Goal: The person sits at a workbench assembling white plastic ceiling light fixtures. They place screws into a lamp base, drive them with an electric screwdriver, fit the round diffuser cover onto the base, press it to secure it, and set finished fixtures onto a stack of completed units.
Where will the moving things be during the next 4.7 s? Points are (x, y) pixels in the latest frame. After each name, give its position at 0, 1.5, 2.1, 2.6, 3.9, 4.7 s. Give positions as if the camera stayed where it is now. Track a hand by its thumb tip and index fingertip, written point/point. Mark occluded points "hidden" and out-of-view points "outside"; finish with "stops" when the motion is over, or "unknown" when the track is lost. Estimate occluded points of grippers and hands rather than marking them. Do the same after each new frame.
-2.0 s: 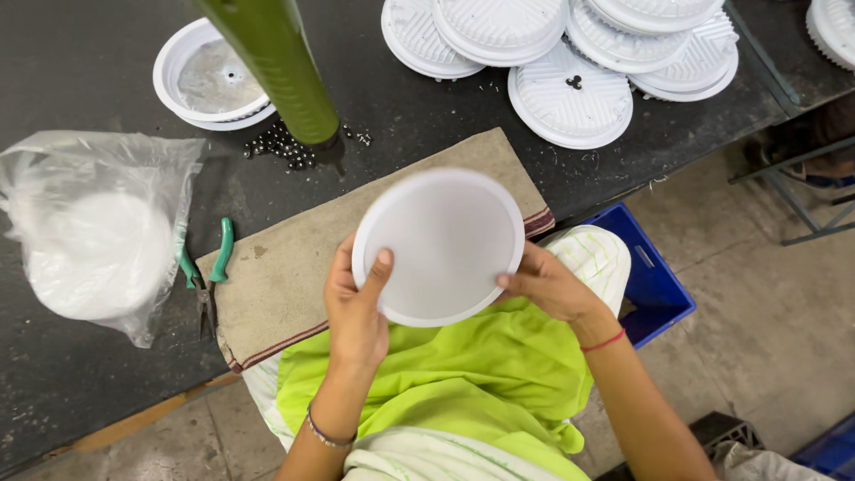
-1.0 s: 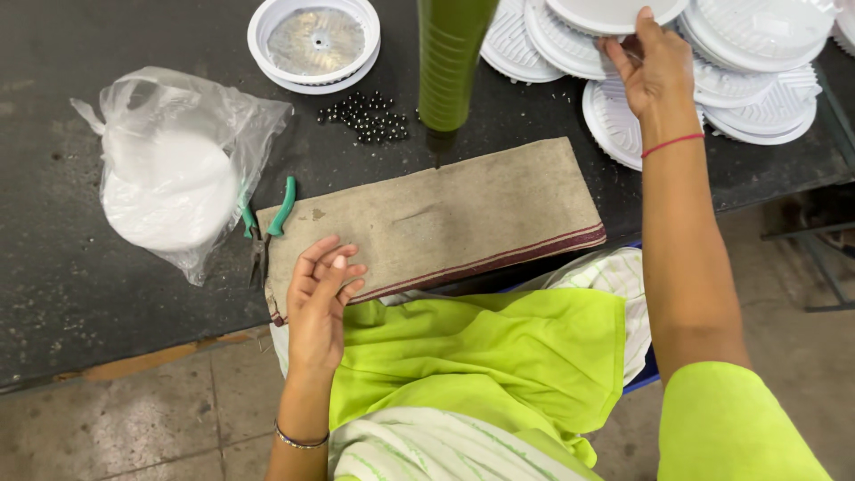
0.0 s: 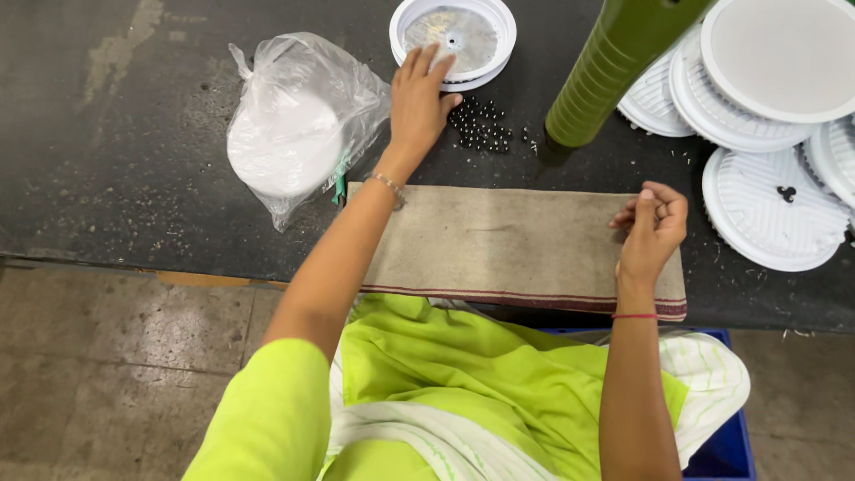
white ribbed lamp base: (453, 36) (479, 235) (495, 230) stops
green electric screwdriver: (617, 56) (617, 56) (550, 144) (533, 144) (507, 127) (505, 121)
left hand: (454, 101)/(449, 62) (462, 160)/(466, 154) (471, 295)/(443, 191) (467, 302)/(438, 185) stops
right hand: (646, 191)/(647, 188) (727, 122)/(709, 108) (557, 122)/(575, 122) (551, 128)/(569, 124) (541, 110)/(558, 106) (529, 112)/(537, 127)

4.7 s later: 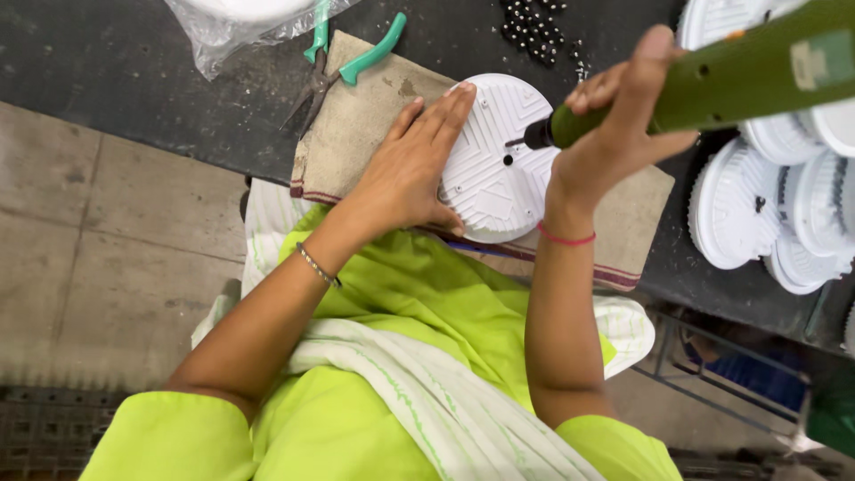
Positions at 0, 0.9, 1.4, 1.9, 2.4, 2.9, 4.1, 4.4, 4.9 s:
green electric screwdriver: (715, 84) (805, 218) (798, 243) (782, 241) (782, 237) (780, 234) (736, 133) (733, 132) (722, 125)
small black clamp with screws: hidden hidden hidden (527, 99) (509, 145) stops
left hand: (455, 237)/(466, 87) (442, 77)/(444, 48) (514, 37)/(524, 38) (513, 96)/(518, 92) (498, 143)/(504, 141) (467, 145)/(511, 142) (463, 167)/(508, 144) stops
right hand: (652, 46)/(642, 68) (791, 177)/(787, 192) (758, 202)/(790, 204) (738, 203)/(760, 205) (741, 190)/(735, 212) (725, 189)/(738, 199) (664, 82)/(651, 104) (659, 78)/(648, 101) (644, 75)/(645, 92)

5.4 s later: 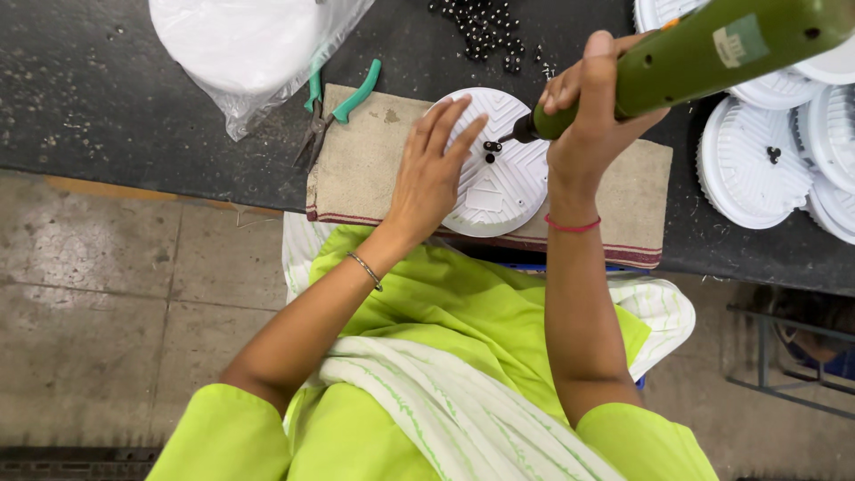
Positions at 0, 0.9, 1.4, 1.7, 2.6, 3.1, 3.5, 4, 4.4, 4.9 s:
white ribbed lamp base: (486, 160) (488, 159) (485, 163) (483, 164) (467, 197) (502, 158) stops
green electric screwdriver: (675, 67) (624, 38) (652, 58) (712, 57) (676, 0) stops
clear plastic bag of covers: (251, 37) (251, 37) (251, 37) (251, 37) (251, 37) (251, 37) (251, 37) (271, 6) (260, 6) (230, 13)
round white diffuser cover: (238, 24) (238, 24) (238, 24) (238, 24) (238, 24) (238, 24) (238, 24) (238, 24) (249, 19) outside
left hand: (461, 159)/(483, 122) (462, 154)/(457, 97) (442, 173)/(428, 131) (419, 245)/(423, 237) (393, 253)/(417, 240) (414, 176)/(445, 166) outside outside outside outside
right hand: (600, 43)/(602, 59) (573, 43)/(576, 59) (587, 45)/(584, 49) (613, 92)/(579, 88) (545, 156)/(524, 149) (576, 158)/(585, 145) (597, 151)/(594, 155) (472, 183)/(459, 186) (298, 1)/outside outside

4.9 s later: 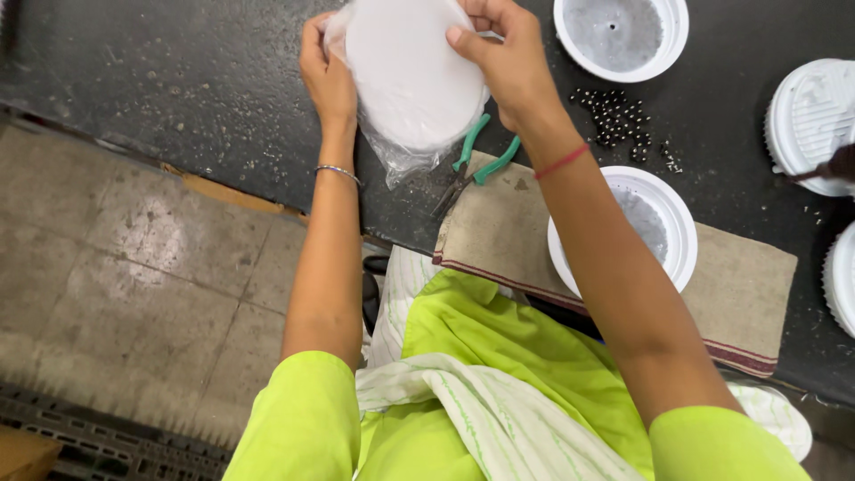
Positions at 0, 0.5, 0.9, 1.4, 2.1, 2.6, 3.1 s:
clear plastic bag of covers: (407, 87) (388, 63) (442, 115) stops
round white diffuser cover: (412, 60) (509, 151) (535, 243) (577, 288) (558, 283) (556, 282) (571, 274)
left hand: (339, 31)/(337, 11) (338, 57)/(317, 5) (370, 135)/(384, 113) (446, 215)/(486, 196) (450, 207)/(516, 200) (449, 205)/(510, 194) (489, 228)/(498, 203)
right hand: (454, 33)/(458, 12) (592, 150)/(578, 129) (604, 245)/(597, 223) (620, 333)/(628, 323) (561, 348)/(539, 349) (560, 350)/(541, 350) (602, 327)/(615, 307)

